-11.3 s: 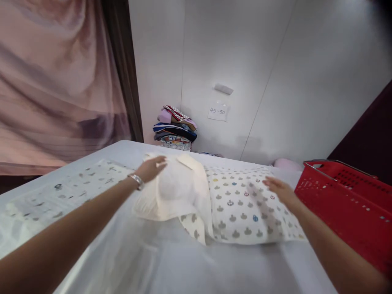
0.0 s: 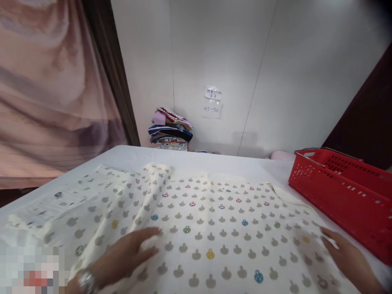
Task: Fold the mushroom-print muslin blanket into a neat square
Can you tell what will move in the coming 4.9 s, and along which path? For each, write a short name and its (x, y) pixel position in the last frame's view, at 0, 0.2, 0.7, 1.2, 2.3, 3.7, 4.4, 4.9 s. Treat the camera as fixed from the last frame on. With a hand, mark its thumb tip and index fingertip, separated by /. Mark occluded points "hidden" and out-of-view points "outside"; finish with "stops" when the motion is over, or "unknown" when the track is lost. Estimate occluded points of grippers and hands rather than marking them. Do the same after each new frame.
mushroom-print muslin blanket: (196, 233) (201, 231) (204, 223) (203, 223) (206, 218) (204, 218) (203, 213) (192, 242)
left hand: (153, 248)/(159, 232) (183, 194)/(185, 191) (189, 177)/(189, 178) (190, 182)/(190, 180) (193, 168)/(191, 168) (202, 172)/(202, 171) (202, 169)/(203, 169) (182, 217)/(182, 219)
right hand: (308, 228)/(304, 223) (255, 197)/(250, 195) (232, 182)/(231, 183) (232, 181)/(231, 183) (230, 172)/(231, 175) (222, 173)/(222, 174) (223, 172)/(222, 172) (231, 222)/(232, 225)

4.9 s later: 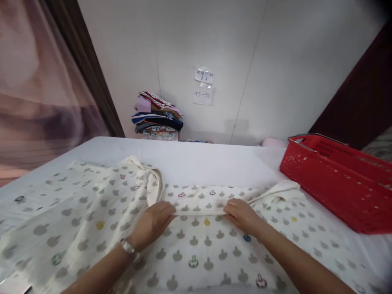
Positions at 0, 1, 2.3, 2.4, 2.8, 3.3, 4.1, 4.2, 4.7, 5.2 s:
mushroom-print muslin blanket: (187, 237) (203, 216) (199, 214) (200, 214) (199, 211) stops
left hand: (175, 213)/(175, 214) (201, 228)/(203, 223) stops

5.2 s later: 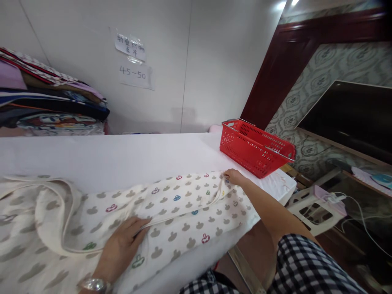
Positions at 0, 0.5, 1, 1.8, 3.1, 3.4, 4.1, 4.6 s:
mushroom-print muslin blanket: (141, 212) (141, 213) (143, 233) (144, 256) (161, 235) (171, 237) (167, 243) (165, 239)
right hand: (228, 178)/(224, 178) (237, 171)/(236, 172) (265, 162)/(260, 160) (223, 174)/(218, 171) (226, 188)/(227, 187) stops

